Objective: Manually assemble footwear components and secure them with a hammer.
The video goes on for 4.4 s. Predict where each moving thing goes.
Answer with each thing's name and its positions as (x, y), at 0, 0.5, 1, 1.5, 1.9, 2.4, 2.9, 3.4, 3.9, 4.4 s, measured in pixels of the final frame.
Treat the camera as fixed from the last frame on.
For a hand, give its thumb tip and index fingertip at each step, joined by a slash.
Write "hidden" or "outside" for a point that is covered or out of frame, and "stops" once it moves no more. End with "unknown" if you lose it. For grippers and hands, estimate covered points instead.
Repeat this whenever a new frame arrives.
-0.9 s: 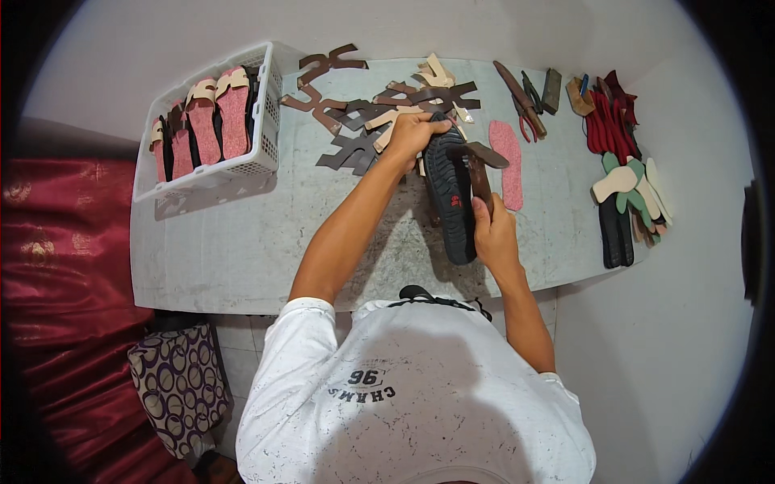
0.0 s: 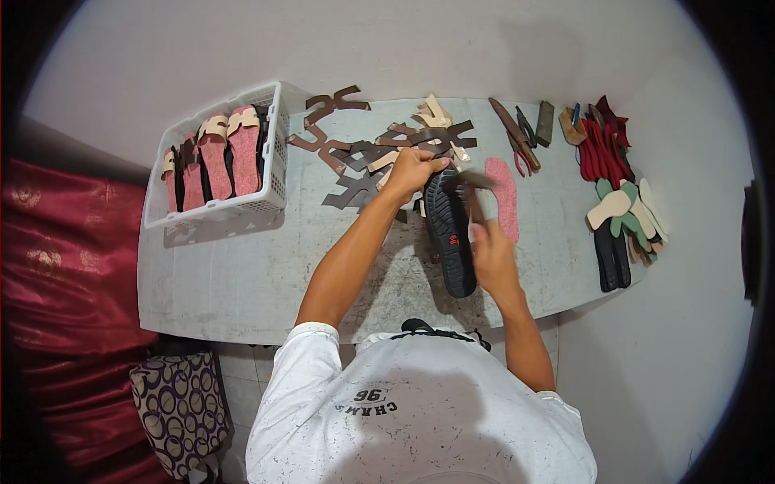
black-soled sandal: (449, 231) (453, 234) (446, 234) (448, 231) (446, 232) (446, 233) (445, 233) (447, 226) (444, 212) (440, 196)
wooden-handled hammer: (475, 201) (504, 225) (476, 222) (488, 254) (480, 255) (491, 257) (482, 257) (482, 257) (477, 255) (470, 272)
left hand: (448, 163)/(443, 172) (443, 165)/(445, 167) (443, 163)/(442, 168) (443, 164)/(444, 168) (441, 165)/(441, 170) (440, 166)/(441, 172) (440, 166)/(440, 171) (444, 157)/(444, 160) (440, 143)/(438, 147) (441, 129)/(437, 131)
right hand: (478, 225)/(482, 233) (483, 240)/(484, 246) (466, 249)/(471, 252) (475, 272)/(475, 273) (476, 283)/(476, 280) (483, 282)/(484, 282) (480, 283)/(483, 287) (478, 285)/(485, 291) (476, 281)/(484, 290) (468, 297)/(477, 301)

